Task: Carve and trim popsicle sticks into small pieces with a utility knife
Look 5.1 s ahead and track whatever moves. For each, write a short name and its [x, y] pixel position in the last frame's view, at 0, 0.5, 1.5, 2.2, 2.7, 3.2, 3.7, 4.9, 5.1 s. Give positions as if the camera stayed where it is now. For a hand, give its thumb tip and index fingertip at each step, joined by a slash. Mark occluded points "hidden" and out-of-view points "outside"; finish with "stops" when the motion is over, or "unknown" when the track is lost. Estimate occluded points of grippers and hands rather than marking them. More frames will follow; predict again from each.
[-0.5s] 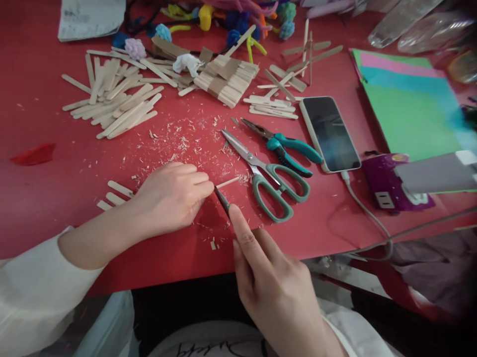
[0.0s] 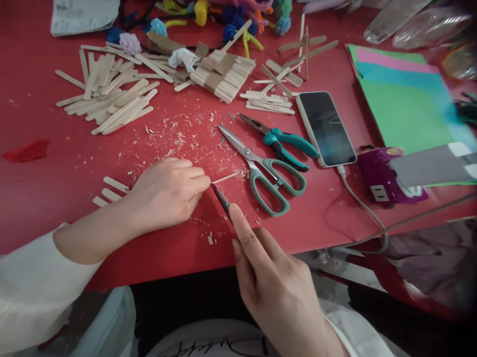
green and black utility knife: [226, 207] [222, 200] [225, 205] [226, 210] [236, 215] [228, 215] [228, 215] [219, 203] [223, 210]
right hand: [246, 248]/[233, 209] [242, 238]/[228, 200] [245, 244]/[230, 206] [248, 247]/[234, 210] [248, 239]/[237, 199] [241, 244]/[233, 211] [244, 247]/[233, 211] [241, 241]/[225, 201] [248, 248]/[229, 207]

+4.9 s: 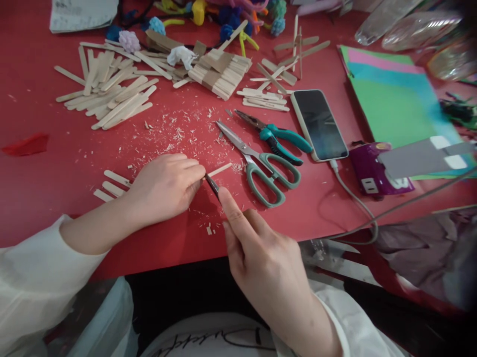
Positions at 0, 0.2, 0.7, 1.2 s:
green and black utility knife: [217, 193] [221, 200] [218, 194] [290, 132]
wooden popsicle stick: [217, 172] [219, 173] [217, 169] [214, 157]
left hand: [200, 176]/[191, 190] [198, 177]/[191, 191] [198, 178]/[192, 190] [197, 165]/[187, 183]
right hand: [238, 228]/[223, 192] [244, 235]/[227, 197] [234, 222]/[222, 188] [269, 164]/[274, 145]

